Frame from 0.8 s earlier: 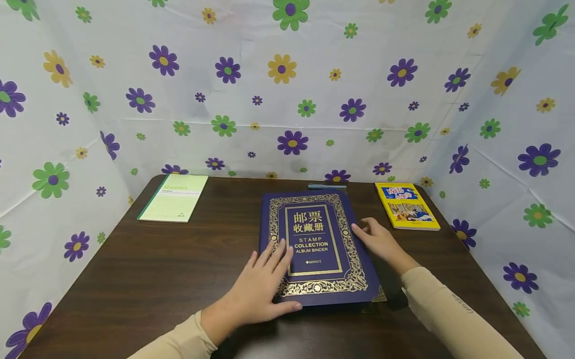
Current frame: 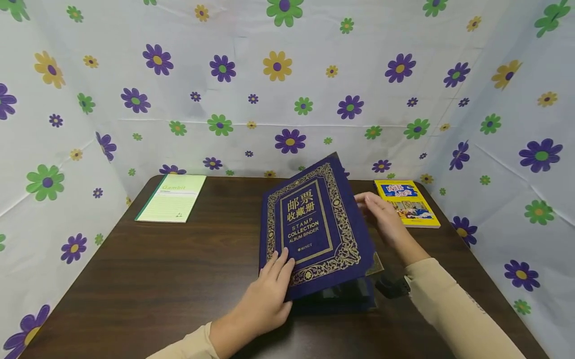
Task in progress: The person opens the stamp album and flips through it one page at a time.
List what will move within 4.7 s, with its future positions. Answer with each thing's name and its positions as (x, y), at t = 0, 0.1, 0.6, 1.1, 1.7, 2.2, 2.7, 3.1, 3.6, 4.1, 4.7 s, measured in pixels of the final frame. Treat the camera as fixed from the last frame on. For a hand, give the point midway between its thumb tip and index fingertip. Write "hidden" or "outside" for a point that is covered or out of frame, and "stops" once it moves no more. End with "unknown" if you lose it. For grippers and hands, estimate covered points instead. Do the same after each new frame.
purple stamp album binder: (313, 244) (311, 244) (281, 255) (280, 259) (285, 257) (287, 253) stops
left hand: (291, 282) (287, 281) (228, 265) (145, 274) (174, 292) (194, 288) (201, 291) (202, 292) (202, 292) (202, 292) (220, 222)

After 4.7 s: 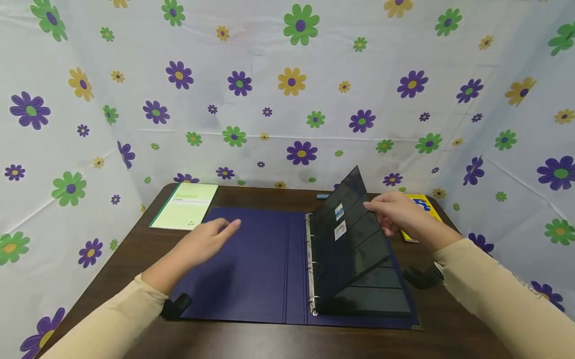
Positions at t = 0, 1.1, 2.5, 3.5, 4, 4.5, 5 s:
left hand: (234, 230) (279, 190) (242, 276) (242, 288) (241, 288) (241, 287) (263, 234)
right hand: (371, 214) (313, 212) (368, 239) (379, 231) (391, 253) (372, 213) (329, 194)

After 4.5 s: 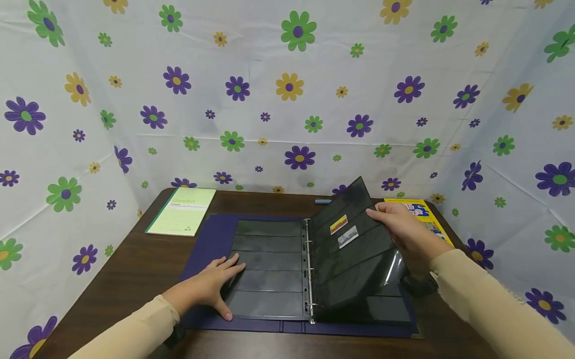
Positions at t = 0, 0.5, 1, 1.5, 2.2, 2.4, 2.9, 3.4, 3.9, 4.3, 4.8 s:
left hand: (238, 293) (260, 239) (307, 224) (269, 228) (227, 274) (227, 280) (248, 288) (251, 301) (250, 301) (251, 301) (262, 240)
right hand: (370, 218) (326, 199) (303, 205) (327, 186) (369, 233) (366, 243) unknown

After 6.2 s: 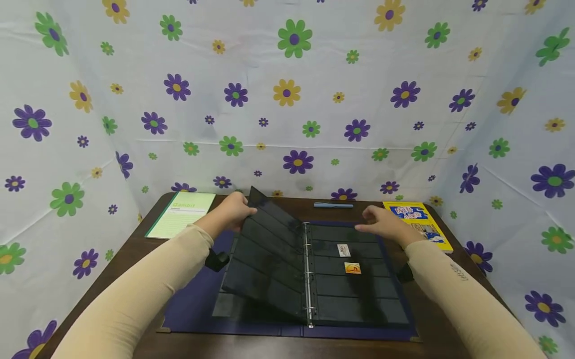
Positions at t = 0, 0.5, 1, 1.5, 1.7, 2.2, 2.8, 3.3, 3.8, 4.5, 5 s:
left hand: (252, 214) (240, 239) (238, 265) (247, 295) (246, 297) (245, 296) (245, 296) (252, 254) (292, 230) (255, 227) (227, 254)
right hand: (360, 223) (365, 246) (366, 249) (365, 249) (367, 244) (384, 258) (381, 226) (332, 202) (294, 202) (328, 220) (366, 251)

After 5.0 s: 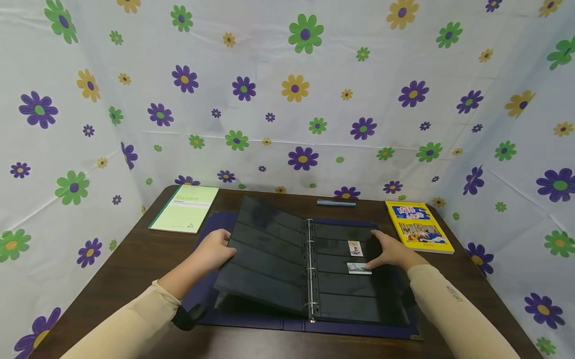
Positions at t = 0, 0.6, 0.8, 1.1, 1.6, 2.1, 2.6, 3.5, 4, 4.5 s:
left hand: (232, 249) (223, 271) (235, 273) (237, 290) (237, 290) (237, 291) (236, 291) (253, 228) (309, 232) (310, 226)
right hand: (369, 249) (369, 249) (369, 249) (368, 250) (369, 251) (382, 244) (387, 233) (321, 198) (308, 199) (351, 263)

